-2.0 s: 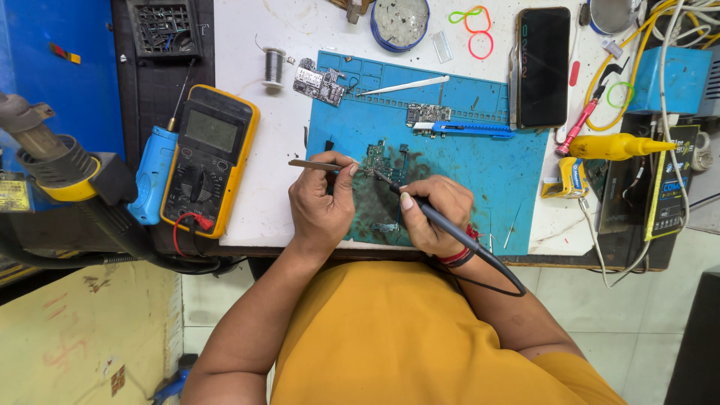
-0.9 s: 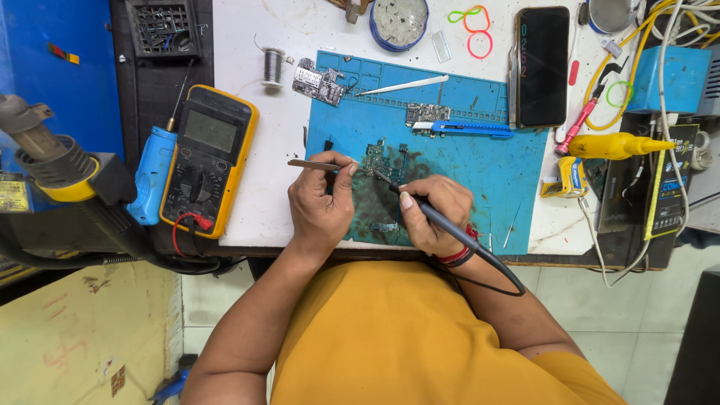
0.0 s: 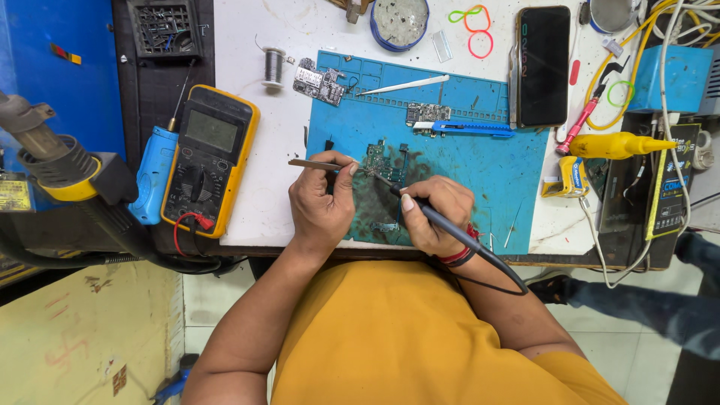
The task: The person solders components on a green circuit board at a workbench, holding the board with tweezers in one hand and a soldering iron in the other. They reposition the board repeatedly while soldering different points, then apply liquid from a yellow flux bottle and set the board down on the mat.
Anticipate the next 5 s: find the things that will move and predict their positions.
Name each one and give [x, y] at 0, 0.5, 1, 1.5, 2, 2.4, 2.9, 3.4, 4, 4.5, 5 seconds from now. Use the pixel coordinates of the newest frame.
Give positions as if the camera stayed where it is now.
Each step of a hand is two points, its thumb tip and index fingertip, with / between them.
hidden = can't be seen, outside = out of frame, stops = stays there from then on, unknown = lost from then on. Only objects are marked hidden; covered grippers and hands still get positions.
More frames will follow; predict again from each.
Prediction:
grey soldering iron: [439, 219] [440, 219] [441, 213] [410, 184] [436, 203] [440, 222] stops
right hand: [407, 195]/[410, 195] [407, 194]/[411, 194] [414, 184]/[412, 172] [408, 173]/[395, 150] [417, 185]/[418, 173] [411, 198]/[412, 196] stops

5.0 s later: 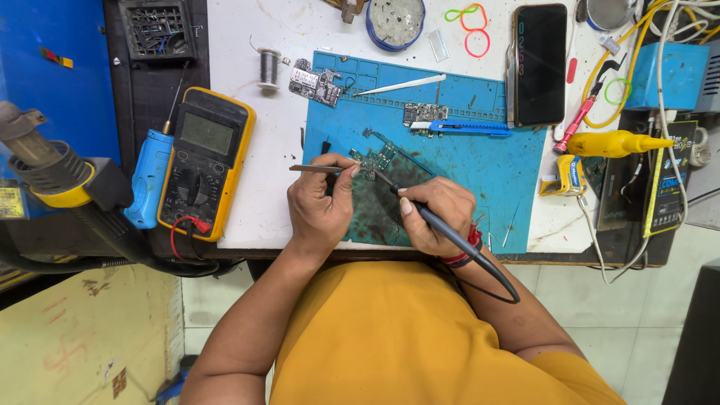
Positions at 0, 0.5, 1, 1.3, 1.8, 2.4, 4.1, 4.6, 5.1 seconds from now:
grey soldering iron: [439, 224] [439, 223] [439, 224] [439, 224] [437, 223] [437, 214] [385, 166] [283, 124] [68, 36]
metal tweezers: [325, 169] [325, 169] [325, 169] [326, 169] [324, 169] [322, 170] [281, 195] [238, 290] [273, 280]
left hand: [357, 166]/[350, 164] [357, 166]/[350, 163] [356, 166]/[351, 163] [357, 166]/[352, 163] [356, 166]/[349, 163] [355, 166]/[350, 163] [314, 186]/[306, 175] [271, 270]/[264, 264] [305, 264]/[297, 250]
right hand: [406, 198]/[408, 195] [405, 197]/[407, 194] [407, 198]/[407, 195] [405, 198]/[407, 195] [405, 198]/[405, 194] [406, 195]/[417, 185] [346, 144]/[355, 118] unknown

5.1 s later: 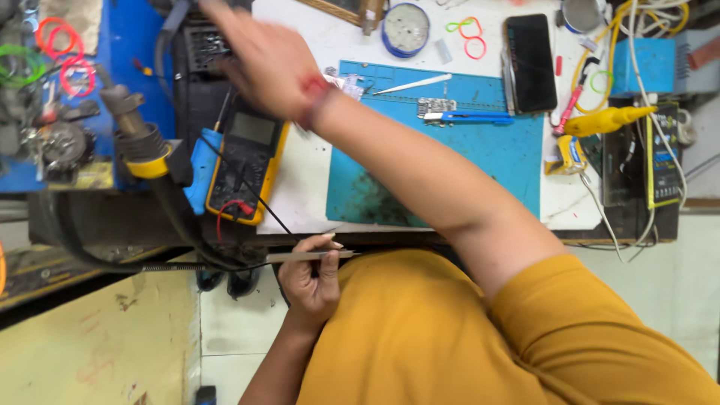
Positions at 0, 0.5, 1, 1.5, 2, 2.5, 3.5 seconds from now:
metal tweezers: [311, 255] [326, 151] [319, 146] stops
yellow flux bottle: [602, 120] [606, 122] [499, 154] [451, 166] [451, 164] [492, 124] [476, 41]
left hand: [335, 248]/[328, 235] [326, 164]/[315, 154] [385, 172]/[377, 145] [390, 172]/[386, 153] stops

